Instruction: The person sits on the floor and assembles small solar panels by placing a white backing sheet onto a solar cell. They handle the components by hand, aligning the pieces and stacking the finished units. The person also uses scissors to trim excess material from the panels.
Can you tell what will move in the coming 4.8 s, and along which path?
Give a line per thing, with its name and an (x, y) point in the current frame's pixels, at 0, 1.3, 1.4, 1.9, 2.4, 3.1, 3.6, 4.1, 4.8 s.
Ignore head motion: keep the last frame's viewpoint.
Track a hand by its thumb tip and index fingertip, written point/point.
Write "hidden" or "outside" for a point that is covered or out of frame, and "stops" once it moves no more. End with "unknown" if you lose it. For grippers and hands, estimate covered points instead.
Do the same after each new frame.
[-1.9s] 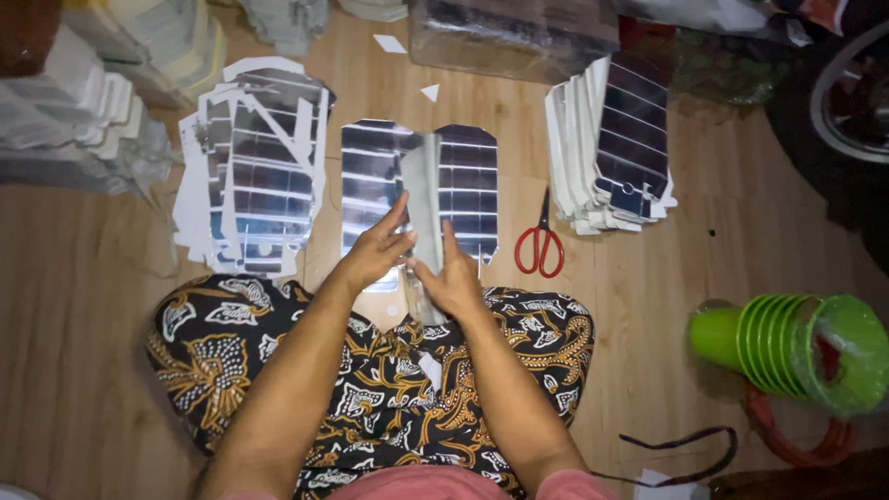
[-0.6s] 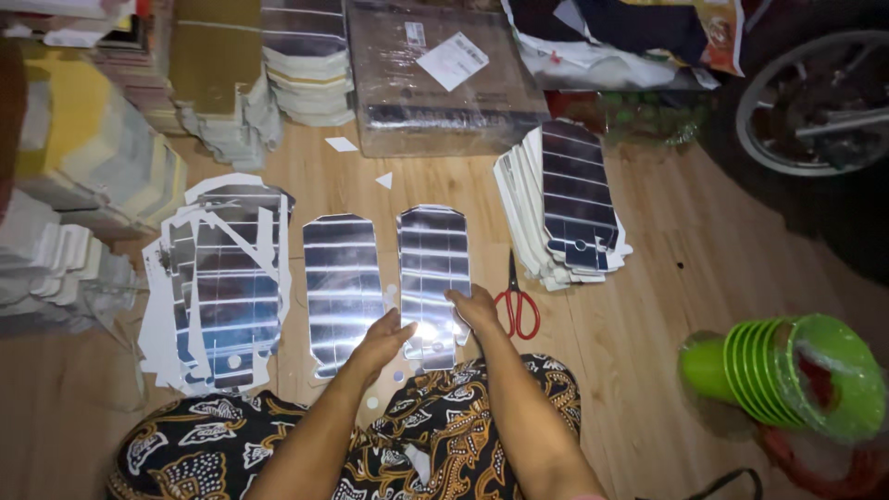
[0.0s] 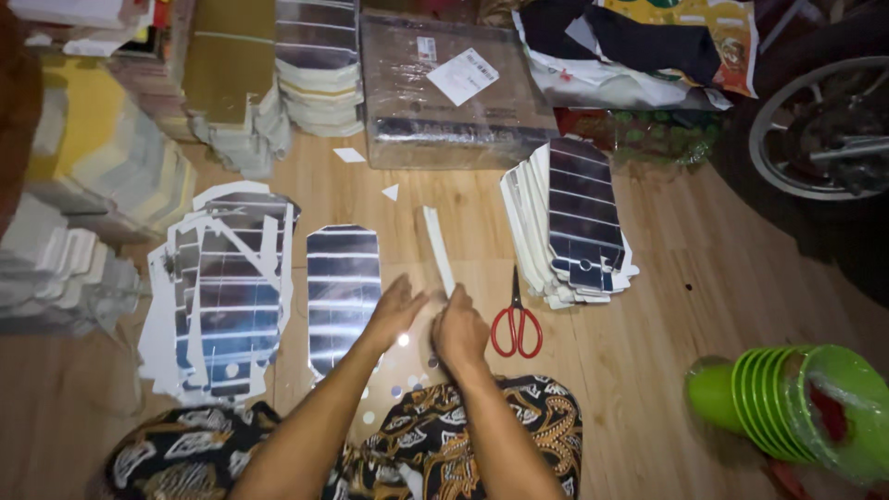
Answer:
thin stack of white-backed silver sheets: (442, 267) (442, 289) (439, 293) (431, 247) (596, 175) (575, 209) stops
left hand: (427, 294)/(405, 275) (439, 229)/(419, 201) (428, 238)/(393, 229) (406, 195)/(402, 180) (484, 253)/(478, 225) (445, 417)/(436, 407) (379, 396)/(374, 399) (381, 404)/(376, 397) (368, 408)/(361, 394)
right hand: (445, 314)/(459, 290) (450, 362)/(465, 340) (450, 363)/(460, 342) (484, 334)/(478, 330) (617, 274)/(609, 269) (518, 355)/(527, 348) (555, 413)/(566, 374) outside (607, 423)/(614, 411)

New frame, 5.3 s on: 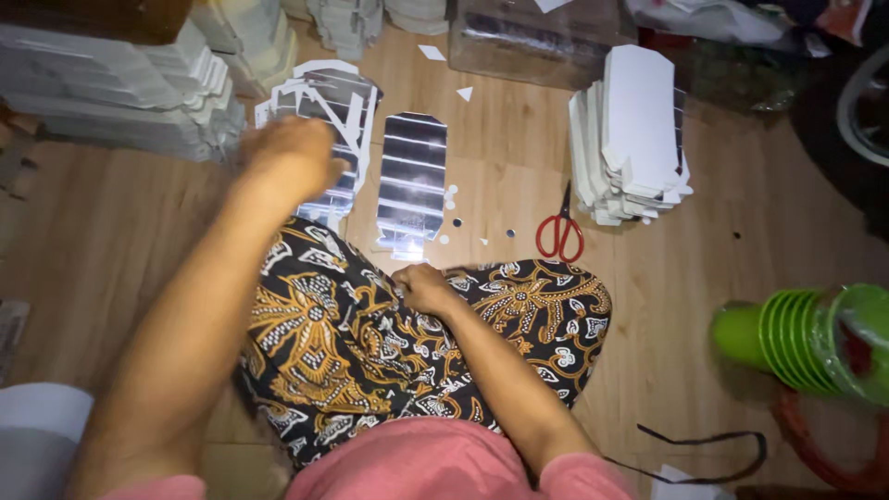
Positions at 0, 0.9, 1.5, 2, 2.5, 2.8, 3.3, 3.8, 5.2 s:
red-handled scissors: (561, 229) (561, 229) (561, 229) (561, 229) (561, 229) (561, 229) (561, 229) hidden (527, 221)
bundle of silver sheets: outside outside outside outside outside outside outside outside (414, 183)
thin tie string: hidden hidden hidden hidden hidden hidden outside outside (415, 172)
left hand: (340, 170)/(319, 152) (424, 211)/(409, 210) (419, 205)/(392, 200) (408, 158)/(397, 157) (420, 154)/(413, 157) (420, 152)/(413, 157) (419, 147)/(412, 154) (416, 142)/(413, 150) (399, 221)/(394, 214)
right hand: (400, 290)/(396, 289) (428, 301)/(443, 297) (441, 212)/(461, 201) (418, 74)/(448, 56) outside outside outside outside (509, 239)/(540, 233)

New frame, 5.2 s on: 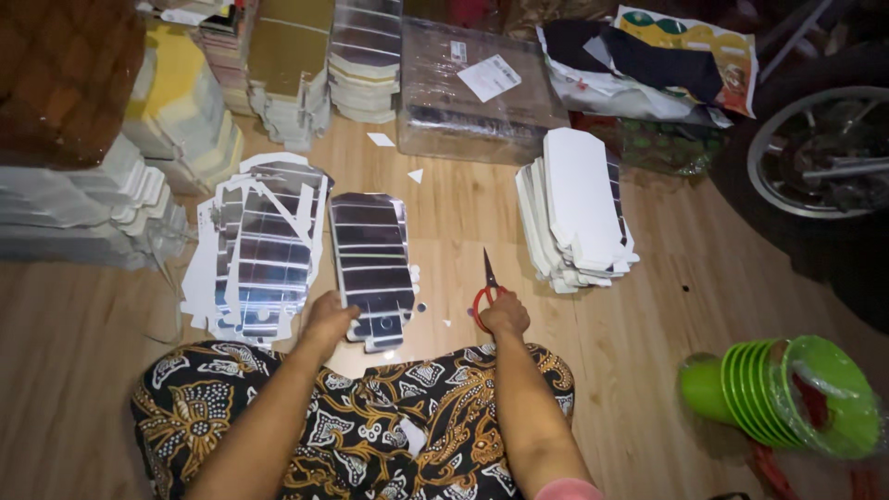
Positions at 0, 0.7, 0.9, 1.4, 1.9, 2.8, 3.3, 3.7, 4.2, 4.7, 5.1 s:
red-handled scissors: (490, 292) (444, 290) (427, 311) (418, 307) (422, 301) (416, 306) (510, 303) stops
thin tie string: (372, 257) (372, 265) (381, 262) (391, 264) (395, 258) (375, 268) (339, 267) hidden hidden hidden hidden
left hand: (359, 309)/(353, 301) (371, 284)/(365, 273) (367, 275)/(360, 270) (374, 270)/(371, 267) (381, 275)/(379, 275) (372, 268)/(373, 271) (341, 267)/(341, 266) (259, 270)/(241, 259) (363, 296)/(348, 301) (360, 283)/(350, 277) (364, 291)/(341, 286)
right hand: (475, 312)/(505, 302) (430, 291)/(432, 305) (418, 305)/(412, 320) (420, 289)/(404, 321) (422, 285)/(407, 316) (413, 290)/(407, 322) (503, 306)/(515, 306) (459, 297)/(463, 295) (406, 311)/(411, 293) (413, 300)/(410, 295) (402, 307)/(407, 284)

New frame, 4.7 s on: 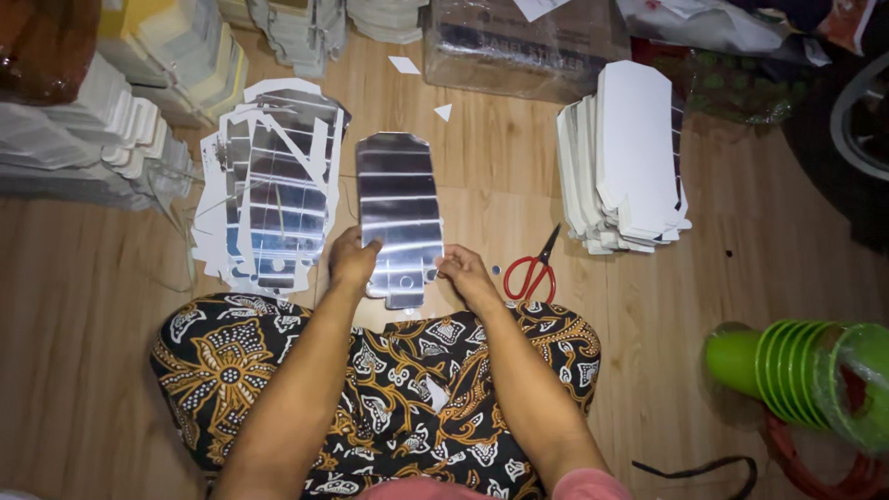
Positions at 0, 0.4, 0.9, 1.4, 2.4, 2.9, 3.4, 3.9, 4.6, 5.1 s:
thin stack of white-backed silver sheets: (639, 147) (639, 147) (639, 147) (639, 147) (644, 147) (665, 144) (645, 156) (653, 156) stops
tall pile of white-backed silver sheets: (606, 174) (606, 174) (606, 174) (606, 174) (629, 166) (638, 160) (617, 169) (613, 177) stops
bundle of silver sheets: (400, 218) (396, 213) (396, 208) (382, 205) (382, 205) (382, 205) (382, 205) (382, 205) (381, 206) (416, 211)
silver foil sheet: hidden hidden hidden (422, 195) (441, 207) (441, 207) (441, 207) (441, 207) (438, 206) (453, 205)
left hand: (380, 241)/(369, 233) (383, 248)/(358, 241) (376, 241)/(364, 228) (397, 241)/(393, 241) (597, 158)/(593, 149) (618, 160)/(604, 142) (591, 192)/(558, 169) (398, 268)/(365, 241) (399, 260)/(350, 231) (343, 229)/(334, 229)
right hand: (435, 261)/(432, 255) (424, 268)/(429, 243) (416, 275)/(430, 238) (455, 247)/(460, 231) (667, 190)/(668, 191) (702, 162)/(668, 169) (682, 159)/(689, 155) (493, 259)/(508, 228) (431, 256)/(475, 247) (452, 255)/(494, 246)

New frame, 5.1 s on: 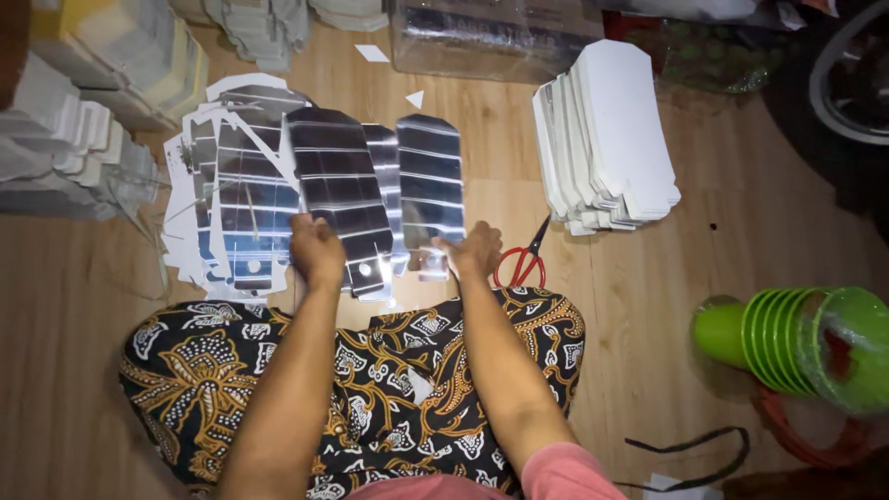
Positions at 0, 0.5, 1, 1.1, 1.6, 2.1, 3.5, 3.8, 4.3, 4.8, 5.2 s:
silver foil sheet: (432, 192) (500, 176) hidden hidden hidden hidden hidden hidden hidden hidden hidden
silver foil sheet: (340, 199) (435, 184) (466, 209) (470, 208) (445, 208) (457, 199) hidden hidden hidden hidden hidden
silver foil sheet: hidden hidden hidden hidden hidden (390, 193) (425, 204) hidden hidden hidden hidden
silver foil sheet: hidden hidden hidden hidden hidden hidden (474, 200) (448, 209) (460, 201) (460, 201) hidden
silver foil sheet: hidden hidden hidden hidden hidden hidden hidden hidden (391, 211) (376, 195) (458, 184)
left hand: (322, 220)/(313, 220) (394, 217)/(394, 212) (385, 247)/(327, 222) (386, 247)/(327, 222) (376, 241)/(332, 223) (361, 214)/(362, 219) (392, 243)/(338, 221) (390, 243)/(336, 225) (386, 243)/(348, 221) (383, 222)/(344, 201) (370, 224)/(335, 212)
right hand: (434, 242)/(477, 231) (456, 238)/(459, 228) (472, 242)/(491, 230) (474, 241)/(495, 231) (473, 239)/(482, 223) (436, 237)/(445, 225) (493, 229)/(509, 205) (460, 236)/(489, 212) (410, 249)/(440, 227) (422, 229)/(421, 219) (490, 214)/(485, 214)

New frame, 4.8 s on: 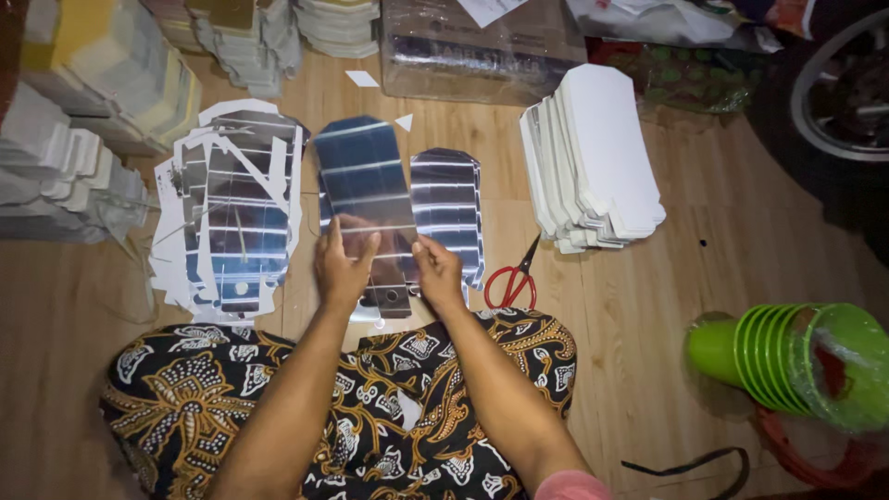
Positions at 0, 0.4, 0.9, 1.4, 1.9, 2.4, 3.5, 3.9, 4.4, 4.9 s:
silver foil sheet: (368, 212) (451, 200) (453, 219) hidden hidden hidden hidden hidden hidden hidden
silver foil sheet: hidden hidden (374, 217) (451, 224) (453, 217) (453, 217) (453, 217) (453, 217) (453, 217) hidden
silver foil sheet: hidden hidden hidden hidden hidden hidden (398, 219) (398, 220) (400, 224) (453, 221)
silver foil sheet: hidden hidden hidden hidden hidden hidden hidden hidden (381, 226) (365, 216)
left hand: (376, 240)/(337, 219) (363, 242)/(328, 231) (356, 236)/(344, 233) (370, 254)/(317, 236) (364, 255)/(321, 245) (367, 258)/(333, 238) (399, 252)/(395, 251) (398, 252)/(392, 247) (384, 247)/(385, 243) (370, 243)/(369, 238)
right hand: (415, 246)/(414, 236) (484, 230)/(478, 230) (434, 243)/(453, 227) (477, 247)/(495, 234) (384, 289)/(406, 249) (394, 274)/(402, 248) (402, 262)/(396, 258) (401, 267)/(393, 252) (416, 259)/(410, 247) (474, 236)/(490, 232)

